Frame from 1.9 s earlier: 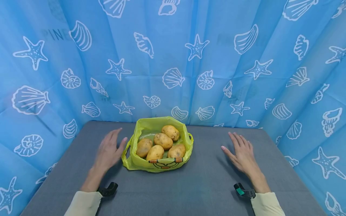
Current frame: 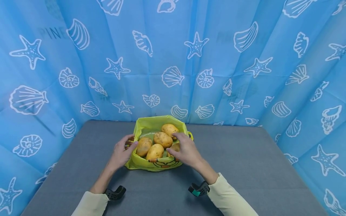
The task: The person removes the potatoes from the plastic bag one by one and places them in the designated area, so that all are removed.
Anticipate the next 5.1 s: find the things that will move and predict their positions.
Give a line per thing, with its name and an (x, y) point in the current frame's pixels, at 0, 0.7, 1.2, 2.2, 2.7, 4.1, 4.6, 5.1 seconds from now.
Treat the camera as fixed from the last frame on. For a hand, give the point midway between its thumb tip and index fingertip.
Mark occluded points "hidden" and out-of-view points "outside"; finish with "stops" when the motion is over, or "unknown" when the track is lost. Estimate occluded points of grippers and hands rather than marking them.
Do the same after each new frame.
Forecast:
yellow potato: (174, 149) (174, 150) (177, 143) (206, 135) (205, 139) stops
right hand: (173, 142) (176, 151) (180, 141) (211, 135) stops

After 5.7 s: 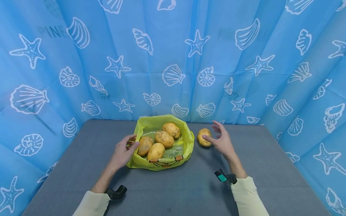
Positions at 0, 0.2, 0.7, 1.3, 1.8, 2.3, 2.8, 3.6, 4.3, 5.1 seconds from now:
yellow potato: (156, 152) (156, 152) (156, 152) (155, 153) (161, 145) (192, 129) (221, 127) (223, 136) (220, 137) (219, 137)
right hand: (211, 128) (204, 127) (167, 139) (157, 150) (163, 143) (196, 129) (225, 124) (228, 135) (225, 136) (224, 136)

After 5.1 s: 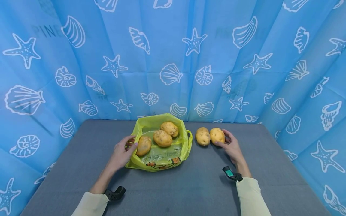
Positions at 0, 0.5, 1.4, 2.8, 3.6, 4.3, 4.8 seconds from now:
yellow potato: (163, 139) (163, 139) (163, 139) (161, 139) (193, 126) (226, 125) (232, 134)
right hand: (222, 135) (224, 131) (192, 130) (163, 140) (196, 127) (230, 123) (237, 131)

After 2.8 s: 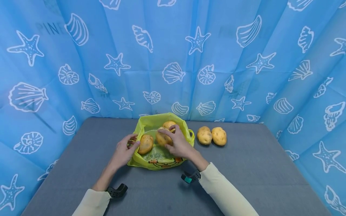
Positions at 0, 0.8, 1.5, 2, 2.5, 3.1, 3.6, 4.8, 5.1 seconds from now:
yellow potato: (163, 137) (196, 125) (229, 125) (234, 133) (234, 136) stops
right hand: (165, 138) (198, 126) (233, 122) (239, 131) (238, 134) (238, 134) (239, 132) (181, 133) (164, 133)

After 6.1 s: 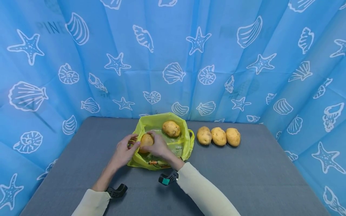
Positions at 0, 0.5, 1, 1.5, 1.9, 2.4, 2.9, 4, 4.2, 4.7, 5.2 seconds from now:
yellow potato with a gray patch: (146, 143) (157, 139) (183, 135) (224, 127) (246, 130) (250, 135) (248, 137) stops
right hand: (147, 140) (158, 137) (187, 133) (228, 125) (251, 126) (254, 132) (252, 134) (253, 131) (254, 127) (240, 115) (201, 114)

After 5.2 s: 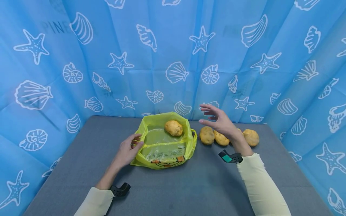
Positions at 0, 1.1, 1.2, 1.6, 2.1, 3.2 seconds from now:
yellow potato with dark spots: (174, 128) (171, 128) (171, 128) (170, 129) (187, 129) (268, 130)
right hand: (203, 113) (173, 128) (173, 129) (171, 130) (191, 130) (272, 126)

